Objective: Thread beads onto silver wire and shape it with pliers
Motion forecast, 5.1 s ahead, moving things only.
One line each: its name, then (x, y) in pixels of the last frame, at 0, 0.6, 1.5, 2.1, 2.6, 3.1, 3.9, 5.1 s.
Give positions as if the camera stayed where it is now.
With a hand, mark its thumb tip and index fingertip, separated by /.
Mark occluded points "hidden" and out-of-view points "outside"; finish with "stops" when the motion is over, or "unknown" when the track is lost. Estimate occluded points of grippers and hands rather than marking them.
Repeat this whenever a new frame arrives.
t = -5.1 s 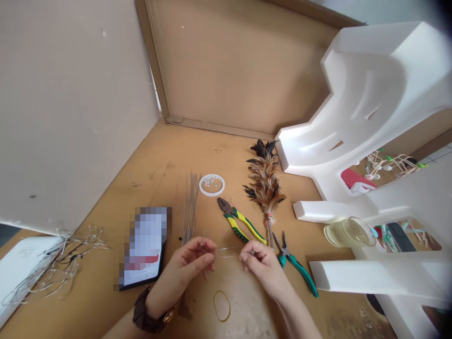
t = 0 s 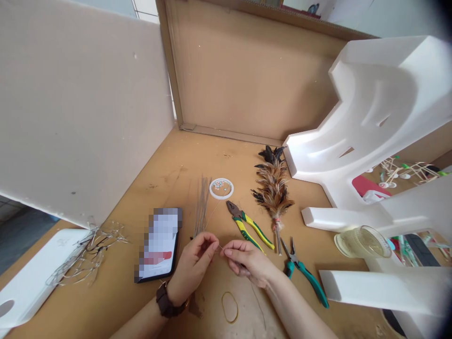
twisted silver wire piece: (220, 249) (228, 253) (231, 251) (227, 255) (232, 258) (227, 253) (229, 263) (226, 256)
left hand: (217, 244)/(218, 246) (221, 255)/(226, 258) (219, 250)/(220, 236) (225, 253)/(225, 254) (230, 258)/(228, 258) (224, 249)/(220, 253) (231, 259)/(226, 264) (214, 241)/(211, 246)
right hand: (226, 251)/(223, 257) (233, 256)/(232, 262) (240, 249)/(238, 257) (228, 260)/(228, 268) (232, 260)/(230, 273) (230, 258)/(227, 269) (228, 267)/(231, 274) (234, 258)/(233, 268)

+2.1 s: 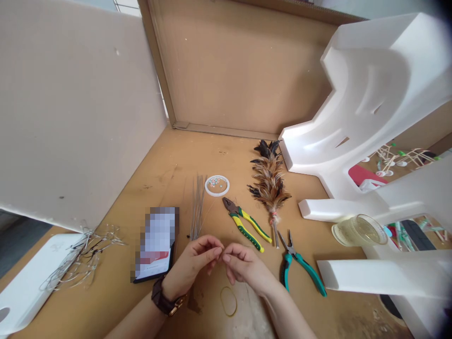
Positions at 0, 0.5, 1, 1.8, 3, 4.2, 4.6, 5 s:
left hand: (221, 249)/(221, 250) (225, 253)/(224, 254) (219, 245)/(216, 249) (227, 254)/(223, 260) (209, 238)/(206, 243) (179, 225)/(174, 231) (227, 258)/(230, 250) (226, 257)/(225, 260)
right hand: (224, 256)/(224, 263) (228, 255)/(226, 268) (226, 253)/(223, 264) (224, 263)/(228, 269) (230, 253)/(229, 263) (239, 241)/(231, 235) (236, 241)/(224, 249) (235, 246)/(225, 254)

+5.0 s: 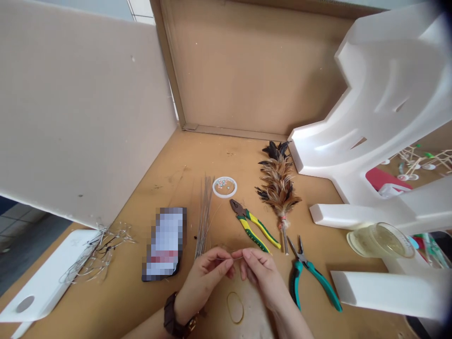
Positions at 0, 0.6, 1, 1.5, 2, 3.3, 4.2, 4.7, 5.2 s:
twisted silver wire piece: (234, 258) (229, 250) (233, 255) (233, 255) (233, 256) (232, 256) (231, 255) (229, 254) (226, 252)
left hand: (233, 262)/(232, 265) (222, 253)/(221, 260) (227, 256)/(224, 264) (228, 257)/(225, 265) (228, 257)/(225, 266) (226, 259)/(225, 268) (225, 257)/(224, 266) (225, 251)/(224, 258) (227, 260)/(229, 248)
right hand: (242, 251)/(231, 259) (260, 240)/(257, 230) (254, 244)/(244, 235) (254, 242)/(245, 237) (255, 241)/(248, 242) (255, 240)/(247, 244) (253, 242)/(247, 245) (252, 265)/(242, 248) (240, 259)/(232, 253)

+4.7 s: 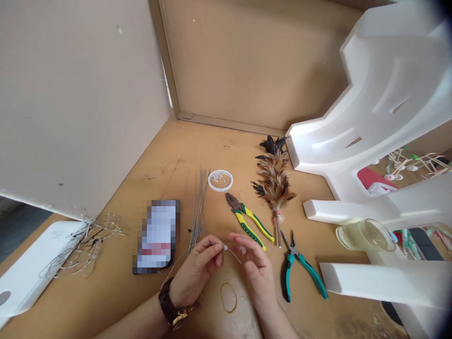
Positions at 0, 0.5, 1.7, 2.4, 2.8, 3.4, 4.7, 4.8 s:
twisted silver wire piece: (226, 248) (222, 246) (209, 237) (208, 238) (209, 235) (206, 238) (213, 240) (214, 241)
small pale bead: hidden hidden hidden hidden hidden (224, 172) (235, 201) (235, 201)
left hand: (221, 244)/(220, 251) (224, 253)/(225, 241) (180, 220)/(194, 227) (183, 220)/(195, 231) (184, 219)/(196, 230) (174, 219)/(185, 229) (178, 225)/(191, 236) (179, 224)/(192, 234)
right hand: (249, 259)/(239, 242) (237, 252)/(229, 247) (218, 178)/(219, 179) (227, 173)/(226, 173) (217, 176)/(216, 175) (225, 174)/(222, 173) (236, 199)/(232, 197) (236, 199)/(233, 197)

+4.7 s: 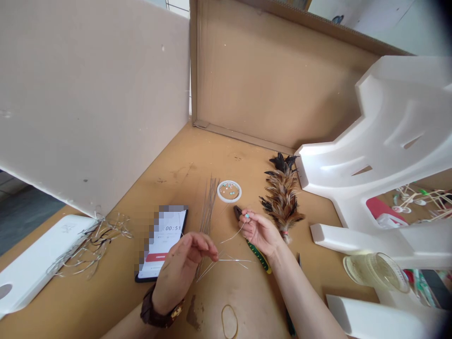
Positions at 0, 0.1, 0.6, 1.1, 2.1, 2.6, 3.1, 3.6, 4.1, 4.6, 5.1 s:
twisted silver wire piece: (225, 258) (225, 258) (226, 259) (226, 259) (228, 260) (233, 261) (238, 262) stops
small pale bead: (247, 218) (247, 218) (249, 216) (247, 218) (260, 223) (254, 230) (266, 240) stops
left hand: (193, 237)/(205, 251) (194, 236)/(206, 249) (193, 238)/(206, 252) (193, 237)/(206, 251) (197, 240)/(208, 254) (202, 243)/(211, 258) (210, 246)/(218, 267) (211, 246)/(218, 267) stops
right hand: (249, 215)/(245, 213) (249, 216)/(245, 213) (249, 216)/(245, 214) (247, 217)/(244, 216) (255, 228)/(259, 225) (262, 229)/(258, 229) (269, 238)/(267, 235) (270, 241)/(263, 239) (266, 240)/(258, 242) stops

